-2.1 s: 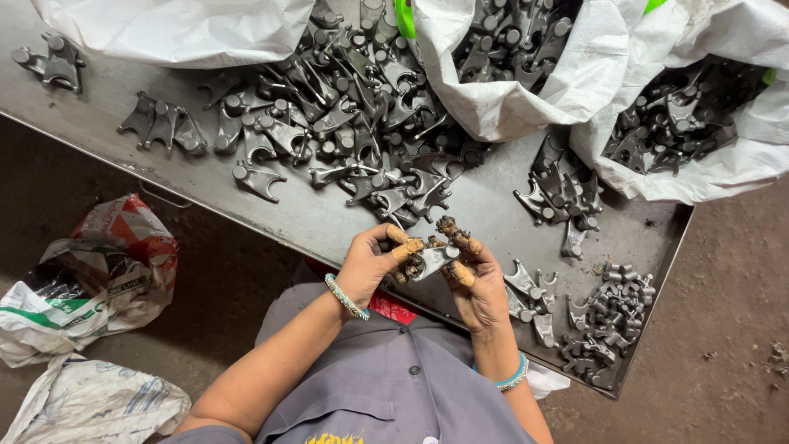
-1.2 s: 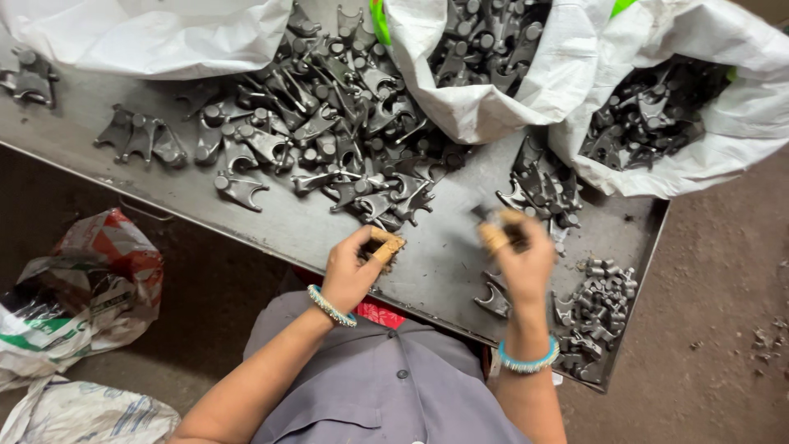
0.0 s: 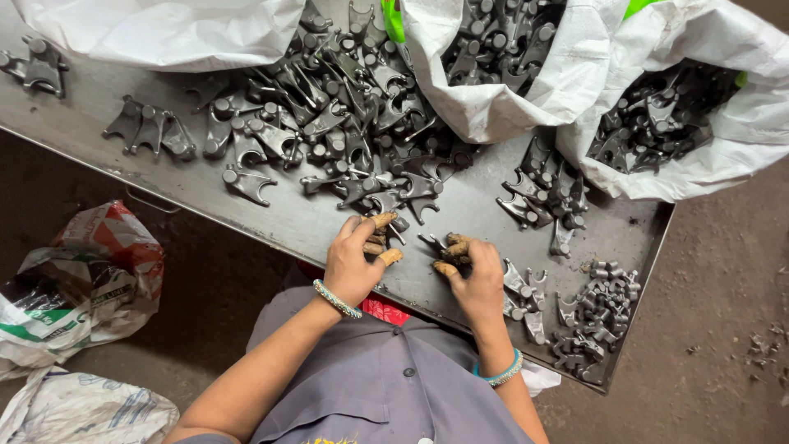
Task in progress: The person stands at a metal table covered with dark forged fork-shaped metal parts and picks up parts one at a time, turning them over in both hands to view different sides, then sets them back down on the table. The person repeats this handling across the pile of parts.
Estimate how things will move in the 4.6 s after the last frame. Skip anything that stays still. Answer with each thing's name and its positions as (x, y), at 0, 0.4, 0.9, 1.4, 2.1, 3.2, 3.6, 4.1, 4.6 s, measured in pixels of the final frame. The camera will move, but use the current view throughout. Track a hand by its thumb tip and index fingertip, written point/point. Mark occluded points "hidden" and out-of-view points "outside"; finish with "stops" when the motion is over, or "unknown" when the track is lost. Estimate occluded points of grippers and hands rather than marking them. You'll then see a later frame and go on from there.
left hand: (394, 255)/(388, 218) (394, 254)/(389, 217) (410, 256)/(406, 224) (410, 255)/(411, 242) (404, 253)/(404, 241) (362, 205)/(357, 197) (392, 237)/(403, 231) (401, 243)/(403, 246) (403, 241)/(403, 247)
right hand: (442, 265)/(457, 246) (450, 262)/(470, 245) (463, 255)/(448, 246) (451, 264)/(440, 254) (428, 277)/(450, 260) (436, 267)/(447, 235) (447, 266)/(461, 242) (442, 268)/(443, 242) (439, 271)/(437, 252)

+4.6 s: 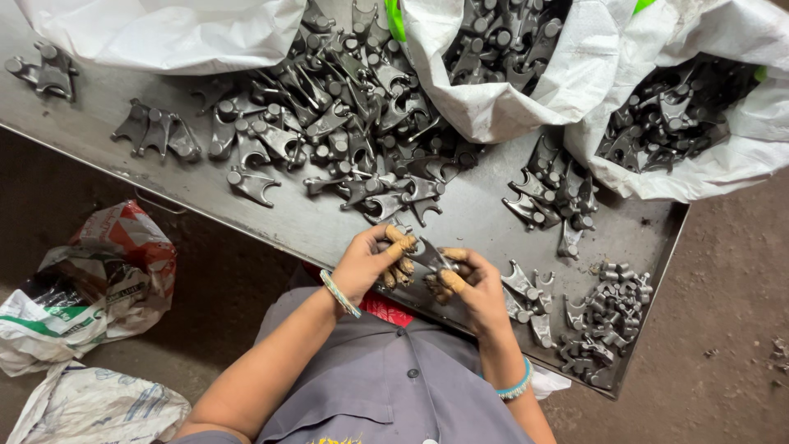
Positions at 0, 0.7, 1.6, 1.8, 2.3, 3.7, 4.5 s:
dark forged metal fork: hidden (390, 221) (424, 256) (418, 258) (420, 258) (424, 262) (424, 252)
left hand: (408, 242)/(408, 247) (399, 240)/(382, 203) (410, 249)/(409, 234) (403, 241)/(407, 236) stops
right hand: (445, 271)/(443, 253) (458, 247)/(469, 211) (429, 272)/(450, 242) (426, 273)/(450, 241) (433, 276)/(460, 247) (442, 275)/(458, 248) (449, 260)/(443, 250)

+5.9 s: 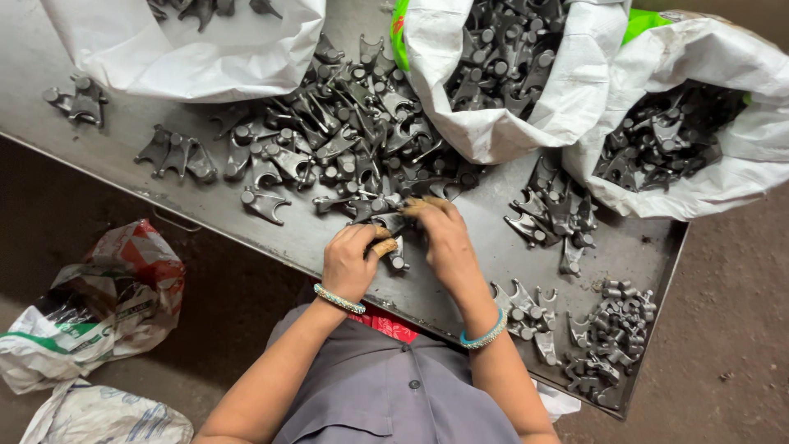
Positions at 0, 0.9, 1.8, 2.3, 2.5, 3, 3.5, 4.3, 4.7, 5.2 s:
dark forged metal fork: (392, 222) (435, 265) (424, 275) (430, 269) (430, 274) (352, 233) hidden hidden hidden hidden
dark forged metal fork: (396, 253) (397, 253) hidden hidden hidden (396, 253) (399, 268) (435, 272) (358, 252) hidden
dark forged metal fork: hidden (392, 230) (392, 230) (392, 230) (392, 230) (392, 230) (392, 230) (392, 230) (392, 230) (392, 255)
left hand: (378, 246)/(380, 235) (395, 253)/(385, 241) (401, 257)/(407, 251) (401, 251)/(406, 255) (403, 254)/(407, 258) (368, 234)/(357, 232) (364, 217)/(353, 201) (416, 277)/(412, 264) (371, 262)/(361, 255) (299, 160)/(288, 140)
right hand: (428, 229)/(411, 207) (445, 278)/(462, 261) (443, 294)/(467, 265) (463, 271)/(447, 266) (464, 269)/(448, 268) (422, 285)/(423, 274) (396, 277)/(406, 264) (463, 268)/(452, 269) (424, 284)/(432, 275) (406, 272)/(399, 245)

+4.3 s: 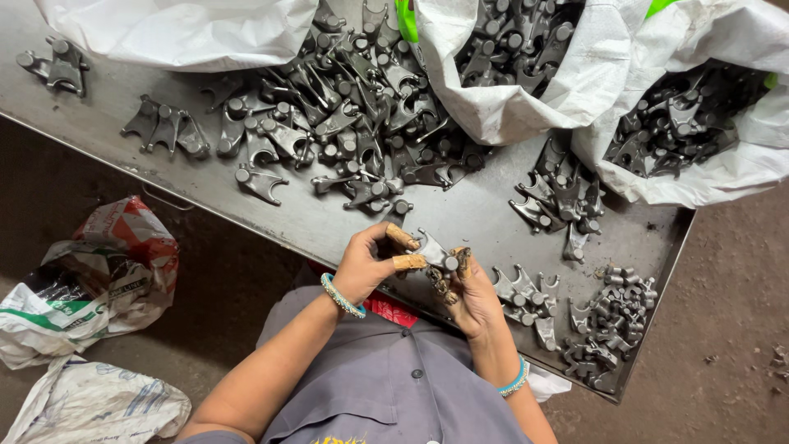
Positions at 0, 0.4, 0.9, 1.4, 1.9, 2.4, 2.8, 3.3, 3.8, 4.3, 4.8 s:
dark forged metal fork: (435, 255) (358, 234) hidden hidden hidden hidden hidden hidden hidden hidden hidden
dark forged metal fork: (396, 215) (396, 215) (393, 239) (410, 254) (418, 251) (418, 254) (563, 224) hidden hidden hidden hidden
left hand: (416, 261)/(412, 248) (371, 245)/(360, 237) (296, 137)/(285, 115) (397, 239)/(396, 234) (394, 231)/(396, 238) (403, 239)/(400, 246) (372, 217)/(353, 181) (364, 221)/(346, 174) (359, 228)/(350, 191) (378, 235)/(374, 198) (382, 243)/(368, 203)
right hand: (463, 252)/(453, 253) (424, 268)/(432, 259) (406, 255)/(400, 228) (422, 265)/(435, 243) (449, 256)/(435, 249) (443, 262)/(431, 250) (555, 211)/(573, 210) (570, 192)/(596, 192) (390, 214)/(394, 184) (445, 260)/(470, 233) (439, 266)/(464, 244)

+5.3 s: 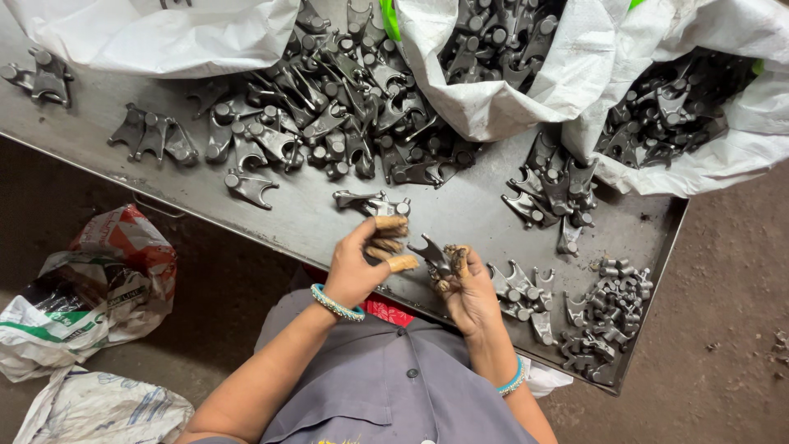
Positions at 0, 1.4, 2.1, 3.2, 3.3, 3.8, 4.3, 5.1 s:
dark forged metal fork: (433, 255) (425, 257) (519, 269) (510, 267) stops
dark forged metal fork: (391, 208) (391, 208) (391, 208) (430, 255) (430, 256) (431, 251) (425, 253) (415, 252)
dark forged metal fork: (355, 199) (355, 199) (347, 197) (383, 205) stops
left hand: (410, 262)/(402, 225) (402, 245)/(405, 236) (359, 220)/(351, 197) (377, 234)/(374, 211) (370, 231)/(370, 206) (404, 251)/(405, 218) (406, 258)/(407, 238) (387, 229)/(399, 225)
right hand: (458, 251)/(450, 248) (450, 263)/(446, 262) (522, 279)/(538, 274) (435, 272)/(457, 251) (432, 273)/(455, 251) (447, 270)/(449, 251) (451, 265)/(440, 251) (417, 284)/(442, 250)

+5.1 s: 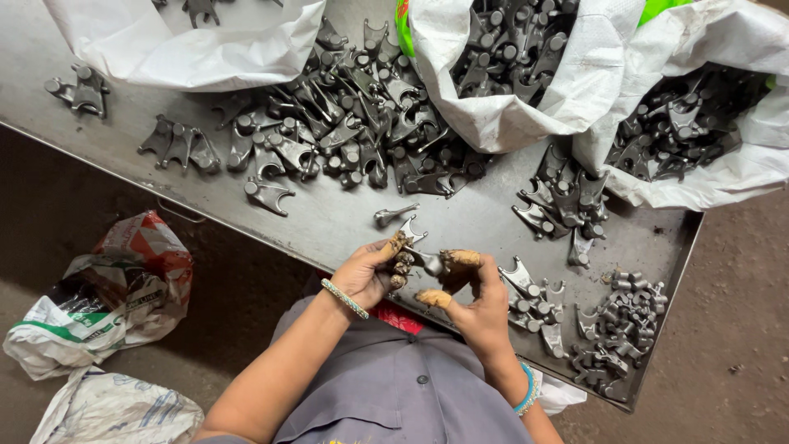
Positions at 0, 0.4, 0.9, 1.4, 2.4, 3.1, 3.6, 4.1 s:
dark forged metal fork: (425, 260) (434, 261) (440, 262) (402, 283) hidden hidden hidden hidden
dark forged metal fork: (409, 234) (409, 234) (409, 234) (409, 234) (445, 266) (444, 268) (395, 238) outside
dark forged metal fork: (393, 215) (393, 215) (393, 215) (393, 215) (395, 214) (416, 230) stops
left hand: (398, 238)/(410, 234) (411, 241)/(417, 248) (417, 253)/(425, 267) (405, 263)/(393, 259) (395, 236)/(391, 210) (412, 248)/(410, 231) (413, 223)/(400, 223) outside
right hand: (427, 292)/(452, 260) (446, 273)/(459, 249) (467, 264)/(454, 259) (424, 280)/(423, 274) (439, 282)/(472, 264) (438, 286)/(472, 263) (428, 287)/(455, 260) (438, 283)/(458, 260)

